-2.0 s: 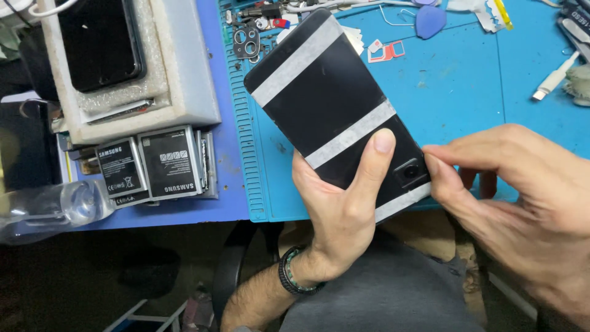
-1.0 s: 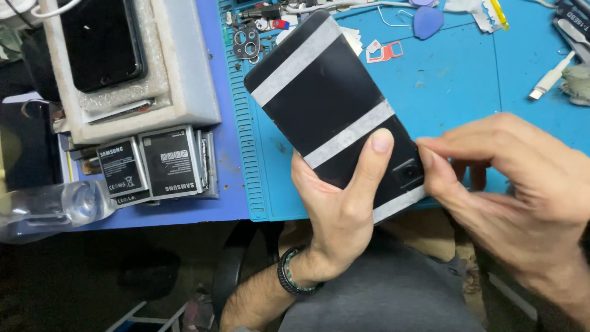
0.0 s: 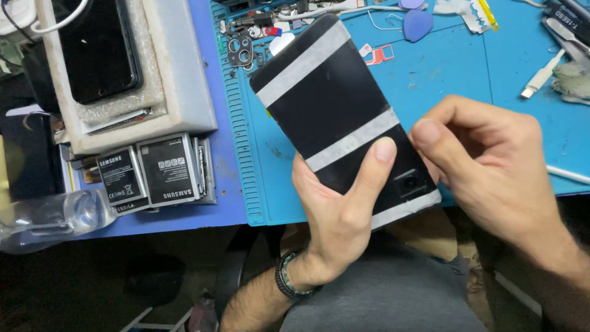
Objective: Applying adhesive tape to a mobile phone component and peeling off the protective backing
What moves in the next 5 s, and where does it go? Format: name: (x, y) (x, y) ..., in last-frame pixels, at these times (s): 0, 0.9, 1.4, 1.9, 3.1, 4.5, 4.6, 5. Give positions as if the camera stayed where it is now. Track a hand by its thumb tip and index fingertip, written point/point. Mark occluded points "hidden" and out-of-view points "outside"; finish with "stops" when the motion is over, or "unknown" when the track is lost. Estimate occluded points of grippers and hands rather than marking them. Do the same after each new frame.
black smartphone with white tape strips: (343, 123) (318, 117) (310, 115) (324, 124) (323, 121) (328, 120) (331, 120) (321, 122)
left hand: (383, 144)/(358, 110) (351, 133)/(324, 101) (340, 126)/(298, 85) (357, 140)/(327, 107) (360, 142)/(331, 107) (364, 135)/(318, 89) (368, 138)/(324, 91) (369, 142)/(338, 111)
right hand: (412, 122)/(425, 162) (409, 178)/(397, 150) (401, 176)/(386, 152) (404, 174)/(400, 165) (397, 161)/(440, 184) (415, 161)/(413, 157) (416, 149)/(413, 148) (419, 171)/(421, 161)

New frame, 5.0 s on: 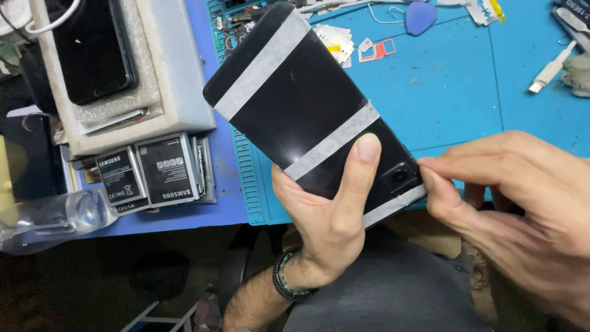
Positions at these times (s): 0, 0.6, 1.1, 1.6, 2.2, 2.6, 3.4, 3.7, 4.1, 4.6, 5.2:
black smartphone with white tape strips: (320, 120) (321, 119) (325, 117) (319, 119) (335, 124) (320, 124) (330, 127) (333, 127) (313, 125) (350, 139) (385, 176)
left hand: (370, 141)/(338, 109) (372, 143)/(333, 114) (378, 141)/(343, 107) (368, 140)/(336, 108) (392, 154)/(358, 117) (367, 146)/(331, 111) (377, 152)/(348, 120) (383, 153)/(353, 110) (352, 143)/(277, 92) (387, 169)/(357, 120) (366, 123)/(355, 92)
right hand: (422, 170)/(425, 159) (419, 166)/(420, 152) (422, 160)/(426, 148) (423, 166)/(427, 154) (420, 137)/(429, 136) (416, 164)/(418, 149) (404, 146)/(417, 167) (416, 162)/(425, 166) (409, 188)/(389, 158) (446, 191)/(415, 141) (405, 180)/(420, 136)

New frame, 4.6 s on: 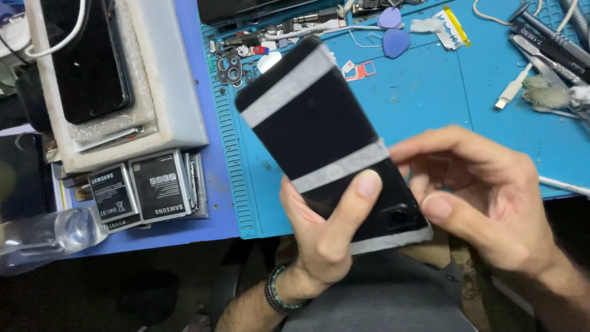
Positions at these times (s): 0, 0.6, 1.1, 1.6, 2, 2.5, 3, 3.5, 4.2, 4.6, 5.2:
black smartphone with white tape strips: (334, 152) (367, 186) (374, 181) (357, 182) (346, 182) (343, 182) (358, 188) (372, 195) (359, 183) (362, 190) (367, 194)
left hand: (367, 179)/(340, 135) (347, 137)/(337, 110) (371, 131)/(341, 113) (344, 130)/(316, 119) (329, 131)/(300, 121) (325, 129)/(293, 116) (343, 137)/(315, 126) (357, 148)/(324, 132) (354, 140)/(317, 124) (367, 150)/(325, 129) (368, 155)/(325, 133)
right hand: (423, 199)/(395, 154) (386, 190)/(398, 149) (400, 119)/(429, 178) (388, 153)/(402, 165) (390, 179)/(382, 157) (392, 186)/(380, 155) (399, 176)/(399, 167) (395, 156)/(420, 184) (407, 168)/(407, 160) (413, 173)/(412, 168) (414, 164)/(415, 157)

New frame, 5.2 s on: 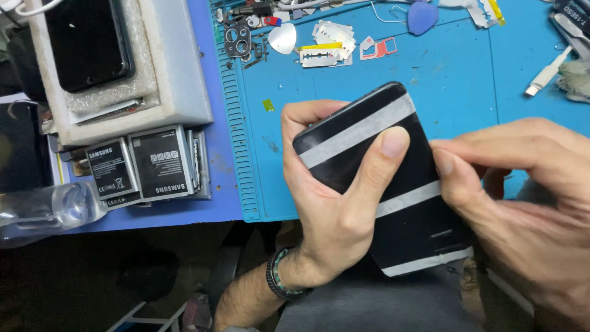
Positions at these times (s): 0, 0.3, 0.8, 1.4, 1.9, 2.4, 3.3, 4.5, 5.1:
black smartphone with white tape strips: (388, 183) (392, 185) (399, 190) (394, 192) (399, 191) (398, 190) (402, 188) (402, 186) (397, 188)
left hand: (394, 140)/(344, 115) (400, 141)/(348, 115) (408, 147)/(357, 120) (405, 149)/(357, 122) (410, 152)/(361, 124) (412, 150)/(364, 122) (412, 144)/(366, 120) (407, 142)/(363, 119) (401, 146)/(360, 123)
right hand: (438, 152)/(439, 145) (439, 143)/(441, 139) (436, 116)/(443, 124) (434, 134)/(438, 132) (438, 136)/(444, 132) (435, 129)/(445, 126) (432, 121)/(447, 122) (432, 89)/(438, 101) (427, 132)/(428, 135)

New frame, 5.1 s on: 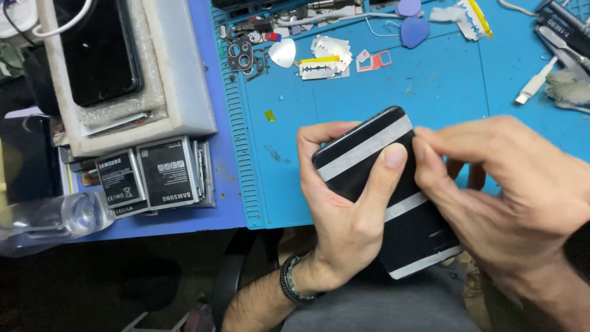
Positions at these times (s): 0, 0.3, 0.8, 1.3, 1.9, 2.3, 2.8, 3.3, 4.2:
black smartphone with white tape strips: (392, 194) (397, 197) (387, 194) (405, 204) (391, 199) (385, 195) (383, 185) (377, 197) (373, 177)
left hand: (394, 154)/(355, 132) (393, 150)/(359, 131) (386, 149)/(349, 125) (407, 161)/(368, 135) (390, 151)/(357, 127) (378, 148)/(346, 125) (378, 136)/(350, 112) (360, 132)/(353, 126) (365, 124)/(335, 115)
right hand: (419, 139)/(421, 142) (458, 94)/(427, 107) (423, 162)/(419, 143) (417, 122)/(430, 145) (411, 134)/(417, 125) (416, 144)/(412, 125) (409, 157)/(428, 178) (432, 193)/(430, 204) (416, 181)/(412, 164)

